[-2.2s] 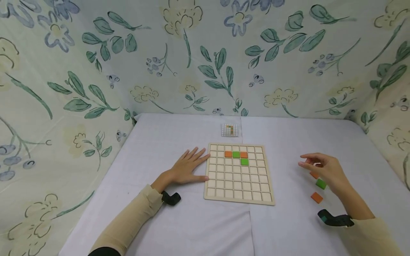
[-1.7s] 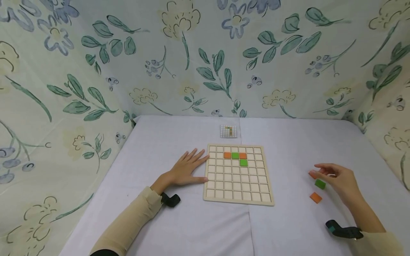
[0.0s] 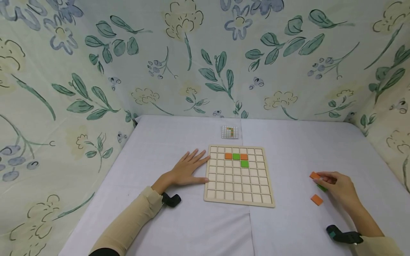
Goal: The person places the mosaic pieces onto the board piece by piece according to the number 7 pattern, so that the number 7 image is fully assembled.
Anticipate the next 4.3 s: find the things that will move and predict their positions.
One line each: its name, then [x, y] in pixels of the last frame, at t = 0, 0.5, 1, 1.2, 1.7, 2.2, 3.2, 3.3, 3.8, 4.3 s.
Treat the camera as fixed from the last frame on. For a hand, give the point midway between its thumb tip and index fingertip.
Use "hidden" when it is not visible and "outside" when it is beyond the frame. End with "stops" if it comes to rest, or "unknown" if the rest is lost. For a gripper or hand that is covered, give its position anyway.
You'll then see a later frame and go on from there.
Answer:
orange square mosaic tile: [314, 176] [313, 171] [305, 165] [299, 164] [284, 163] [270, 165] [252, 168] [251, 169] [246, 170] [245, 171]
right hand: [322, 179] [320, 174] [311, 168] [306, 167] [289, 165] [275, 166] [256, 170] [255, 170] [250, 171] [250, 172]

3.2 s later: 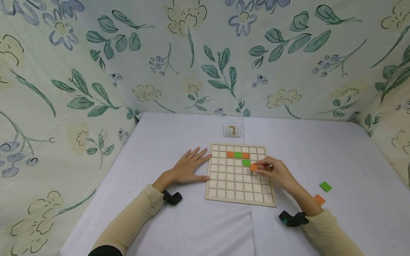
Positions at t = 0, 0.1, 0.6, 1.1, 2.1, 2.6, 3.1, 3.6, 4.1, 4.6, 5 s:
right hand: [258, 169] [257, 169] [252, 170] [252, 170] [258, 167] [280, 168] [307, 171] [327, 178] [335, 187] [335, 190] [335, 191]

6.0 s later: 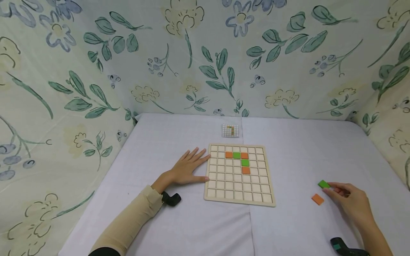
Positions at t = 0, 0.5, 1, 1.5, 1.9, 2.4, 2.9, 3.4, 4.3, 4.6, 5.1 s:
green square mosaic tile: [324, 184] [319, 177] [303, 170] [285, 169] [271, 172] [260, 173] [251, 177] [248, 178] stops
right hand: [334, 188] [327, 180] [311, 173] [292, 171] [278, 174] [265, 176] [256, 178] [254, 179] [253, 179] [256, 177] [279, 176]

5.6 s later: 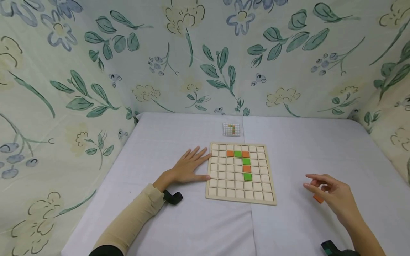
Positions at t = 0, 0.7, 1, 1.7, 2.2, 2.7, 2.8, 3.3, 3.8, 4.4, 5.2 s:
orange square mosaic tile: [318, 198] [318, 198] [318, 198] [318, 198] [318, 198] [317, 194] [317, 192] [303, 182] [279, 176] [261, 178] [249, 185]
right hand: [310, 182] [327, 196] [327, 199] [326, 202] [325, 202] [325, 198] [325, 195] [310, 184] [285, 179] [267, 180] [255, 186]

